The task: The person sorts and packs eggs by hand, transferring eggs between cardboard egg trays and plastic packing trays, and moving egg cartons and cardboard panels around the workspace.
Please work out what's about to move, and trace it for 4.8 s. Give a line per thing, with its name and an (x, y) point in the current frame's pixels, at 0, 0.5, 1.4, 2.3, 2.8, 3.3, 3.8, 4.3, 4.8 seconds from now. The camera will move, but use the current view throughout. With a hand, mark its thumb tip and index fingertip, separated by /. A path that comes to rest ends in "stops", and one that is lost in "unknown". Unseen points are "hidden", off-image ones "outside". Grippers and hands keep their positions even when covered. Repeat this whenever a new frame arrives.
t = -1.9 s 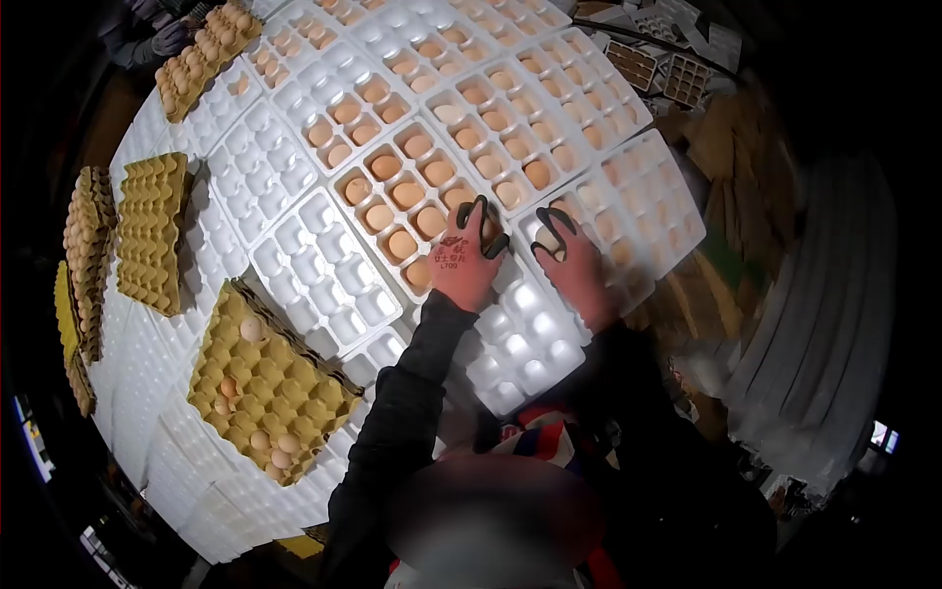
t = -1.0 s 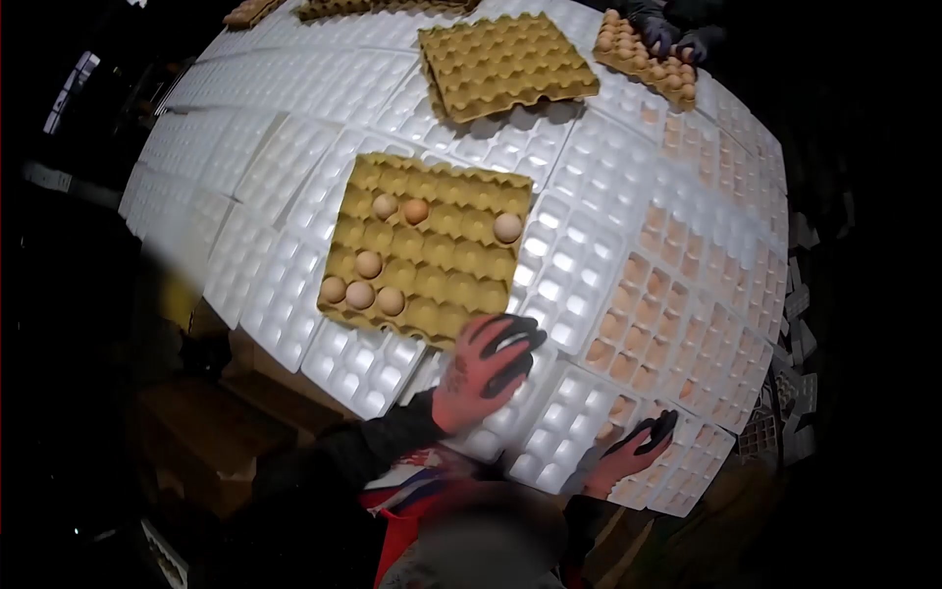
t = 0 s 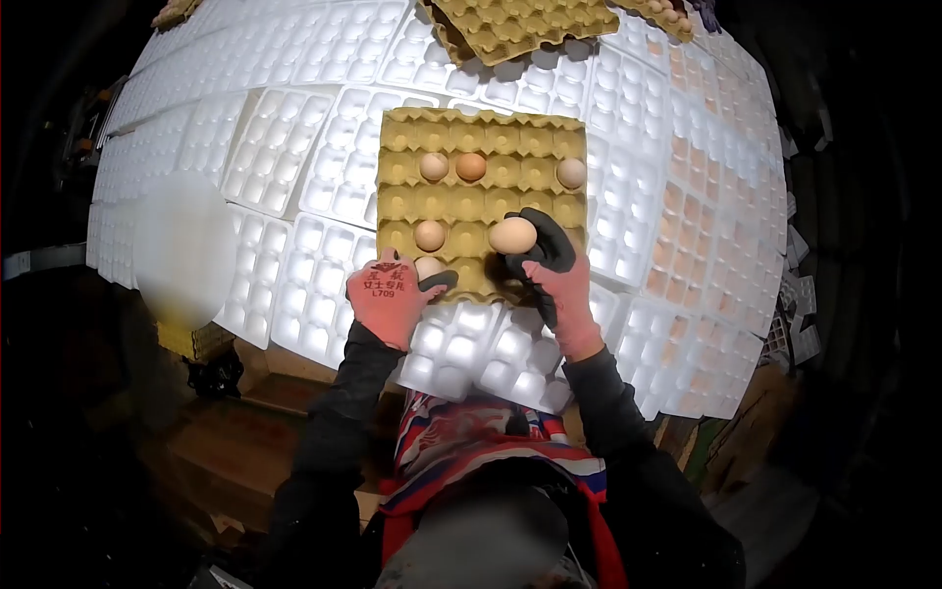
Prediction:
dark brown egg: (469, 166) (469, 166) (469, 166) (466, 167) (539, 162) (526, 209) (525, 238) (573, 239) (547, 243)
pale egg: (571, 172) (571, 172) (570, 172) (563, 189) (557, 201) (556, 237) (554, 274) (594, 284) (579, 302)
light beige egg: (433, 166) (433, 166) (433, 166) (400, 175) (378, 181) (381, 213) (379, 244) (378, 275) (378, 306)
tan egg: (430, 234) (430, 234) (430, 234) (430, 234) (430, 234) (430, 234) (416, 243) (408, 246) (400, 250)
light beige egg: (427, 269) (528, 261) (503, 237) (503, 237) (503, 237) (501, 236) (574, 210) (616, 222) (607, 220)
tan egg: (512, 236) (593, 212) (655, 124) (655, 124) (655, 124) (655, 124) (655, 124) (655, 124) hidden
left hand: (438, 289)/(399, 282) (552, 219)/(546, 215) (390, 81)/(394, 63) (437, 182)/(443, 136) (352, 188)/(367, 159) (373, 229)/(370, 178) (440, 246)/(428, 203) (435, 260)/(419, 224) (376, 275)/(379, 242)
right hand: (521, 264)/(527, 218) (596, 242)/(608, 194) (576, 193)/(578, 154) (473, 180)/(474, 158) (561, 161)/(535, 137) (511, 253)/(514, 226) (594, 210)/(544, 207) (644, 235)/(598, 222) (636, 236)/(573, 218)

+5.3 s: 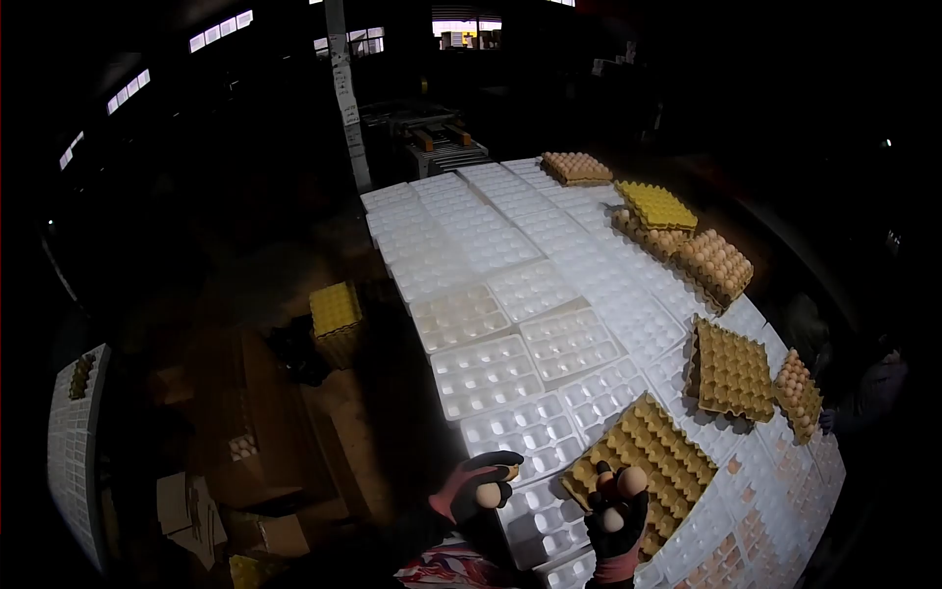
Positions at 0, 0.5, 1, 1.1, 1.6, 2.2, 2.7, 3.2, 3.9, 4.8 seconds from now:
dark brown egg: (606, 480) (376, 348) (295, 270) (299, 261) hidden hidden hidden hidden hidden hidden
pale egg: (612, 520) (413, 391) (296, 283) (301, 274) hidden hidden hidden hidden hidden hidden
light beige egg: (489, 495) (334, 392) (275, 303) (276, 291) (296, 244) (357, 342) (408, 340) (396, 339) (422, 351) (426, 352)
tan egg: (509, 471) (385, 383) (313, 318) (310, 304) hidden hidden hidden hidden (474, 362) (474, 362)
light beige egg: (631, 480) (369, 374) (295, 295) (290, 285) (305, 250) (364, 341) (415, 336) (414, 333) hidden (438, 365)
left hand: (503, 474)/(517, 458) (343, 377)/(359, 363) (270, 287)/(297, 290) (270, 279)/(295, 278) (310, 245)/(306, 238) (353, 335)/(358, 340) (407, 331)/(412, 332) (395, 332)/(403, 336) (418, 352)/(424, 351) (423, 354)/(426, 347)
right hand: (636, 494)/(623, 475) (353, 384)/(363, 346) (294, 272)/(301, 260) (299, 265)/(304, 254) (309, 238)/(312, 238) (414, 339)/(417, 343) (467, 319)/(475, 321) (409, 331)/(412, 326) (514, 409)/(515, 412) (435, 354)/(438, 357)

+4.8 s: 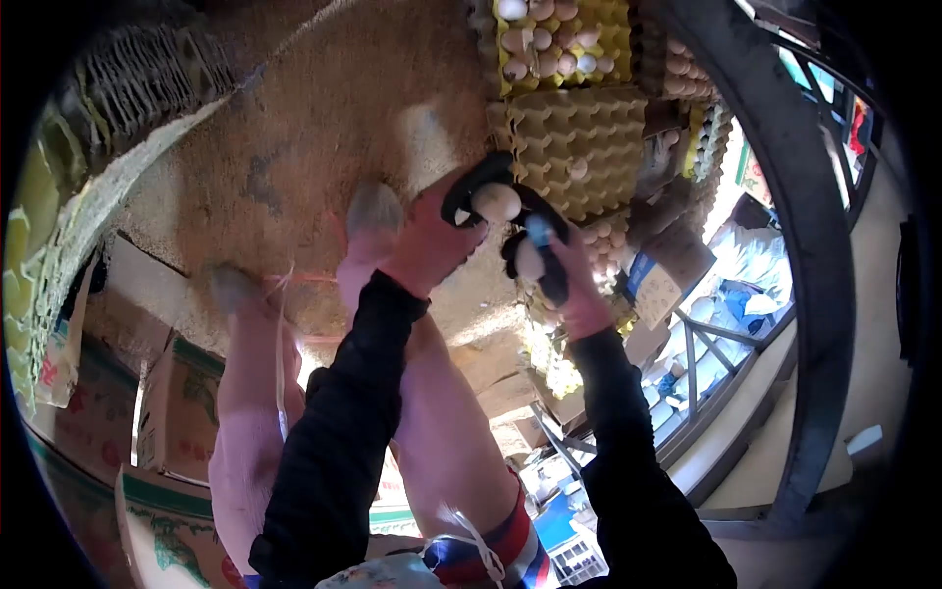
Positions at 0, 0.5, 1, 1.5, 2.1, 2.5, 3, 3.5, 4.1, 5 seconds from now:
cardboard egg tray: (693, 550) (693, 550) (693, 550) (693, 550) (693, 550) (693, 550) (693, 550) (693, 550) (684, 508) (762, 440)
light beige egg: (530, 261) (527, 201) (521, 130) (409, 158) hidden hidden hidden hidden hidden hidden
left hand: (486, 222)/(491, 163) (454, 144)/(438, 89) (494, 182)/(472, 113) (358, 166)/(425, 185) (414, 192)/(430, 180) (427, 249)/(434, 217) (588, 516)/(585, 492) outside (680, 521)/(678, 509) (752, 455)/(759, 437)
right hand: (537, 228)/(525, 206) (607, 48)/(616, 39) (544, 103)/(516, 83) (423, 225)/(440, 108) (563, 354)/(562, 346) (577, 373)/(578, 374) (524, 401)/(544, 389) outside (672, 507)/(667, 499) (748, 450)/(752, 444)

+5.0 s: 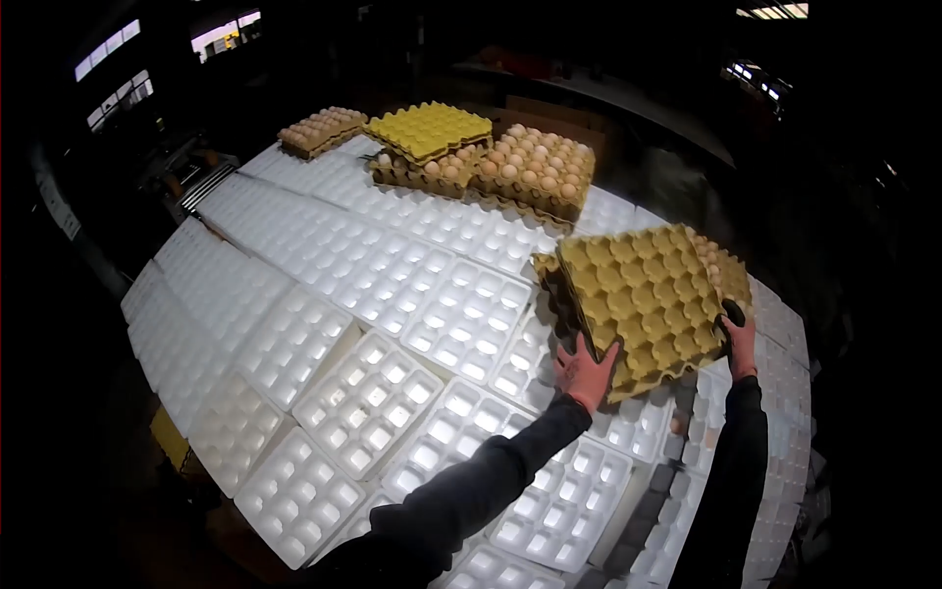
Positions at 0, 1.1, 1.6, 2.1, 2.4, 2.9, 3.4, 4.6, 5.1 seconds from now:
cardboard egg tray: (642, 306) (627, 292) (559, 326) (44, 397) (62, 392) (141, 411) (130, 451) hidden hidden
stack of empty cardboard egg trays: (556, 294) (620, 301) (559, 338) (109, 378) (87, 375) (167, 421) (157, 438) hidden hidden
left hand: (617, 347)/(577, 333) (586, 338)/(555, 301) (450, 496)/(402, 407) (149, 517)/(129, 481) (122, 509)/(104, 487) (152, 512)/(155, 516) (111, 540)/(114, 541) outside unknown
right hand: (725, 316)/(726, 302) (702, 337)/(695, 325) (727, 403)/(729, 378) (168, 513)/(157, 471) (104, 435)/(100, 414) (172, 406)/(172, 406) (134, 422)/(135, 419) outside unknown

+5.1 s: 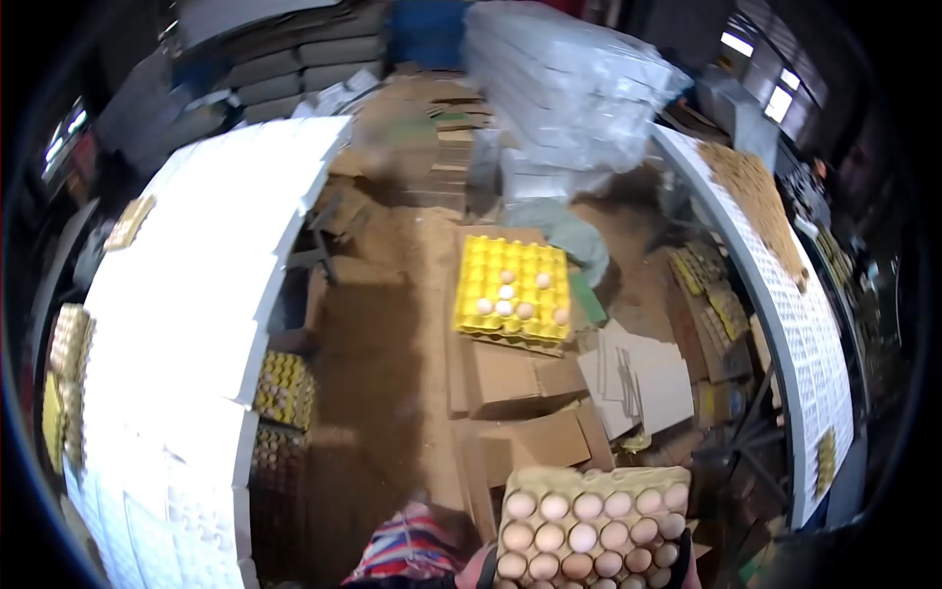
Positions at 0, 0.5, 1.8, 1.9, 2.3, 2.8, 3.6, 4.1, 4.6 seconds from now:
cardboard tray of eggs: (592, 533) (335, 299) (215, 246) stops
tan egg: hidden hidden (195, 196) (186, 184) (180, 187) (171, 192) (181, 176) hidden hidden
tan egg: hidden hidden hidden hidden hidden (138, 267) (139, 228) (157, 227) hidden
left hand: (520, 545)/(531, 526) (284, 348)/(284, 322) (198, 213)/(188, 205) (198, 212)/(187, 201) (154, 255)/(149, 268) (137, 266)/(137, 268) (152, 225)/(147, 227) (163, 225)/(159, 222) (167, 203)/(162, 198)
right hand: (645, 468)/(636, 431) (307, 218)/(314, 217) (200, 192)/(189, 196) (189, 177)/(184, 182) (182, 223)/(177, 224) (161, 189)/(156, 201) (170, 169)/(167, 184) (169, 209)/(163, 207) (184, 175)/(179, 179)

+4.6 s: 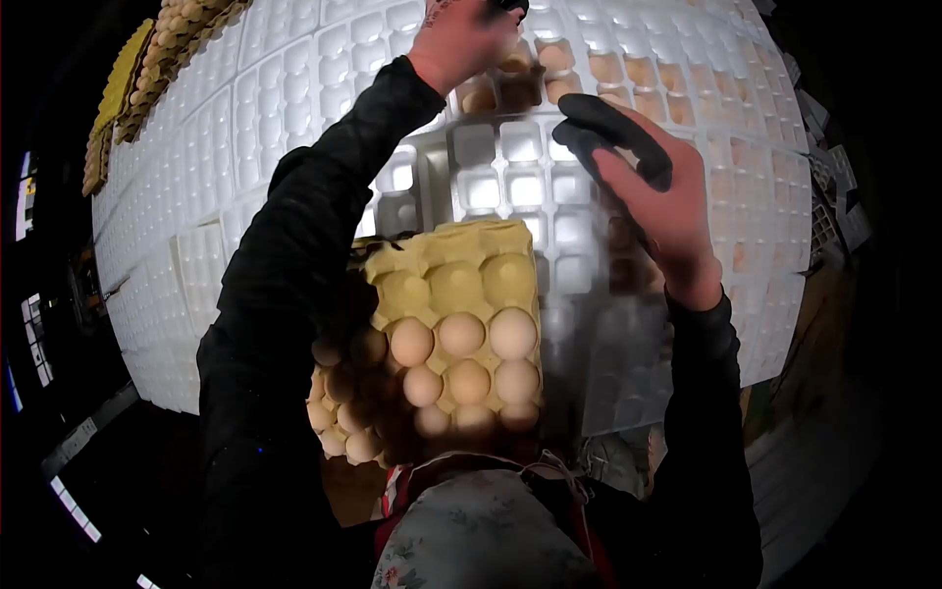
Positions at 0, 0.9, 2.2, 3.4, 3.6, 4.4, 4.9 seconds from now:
tan egg: (512, 331) (539, 393) hidden hidden hidden hidden hidden
tan egg: hidden hidden (517, 476) (464, 488) (481, 515) hidden hidden
left hand: (507, 34)/outside (405, 368)/(385, 325) (647, 424)/(662, 400) (423, 469)/(428, 458) (389, 503)/(377, 469) (621, 426)/(638, 404) (645, 442)/(660, 422)
right hand: (592, 153)/(575, 108) (538, 466)/(521, 395) (693, 397)/(708, 371) (489, 479)/(477, 468) (495, 517)/(501, 480) (720, 375)/(736, 352) (669, 425)/(672, 414)

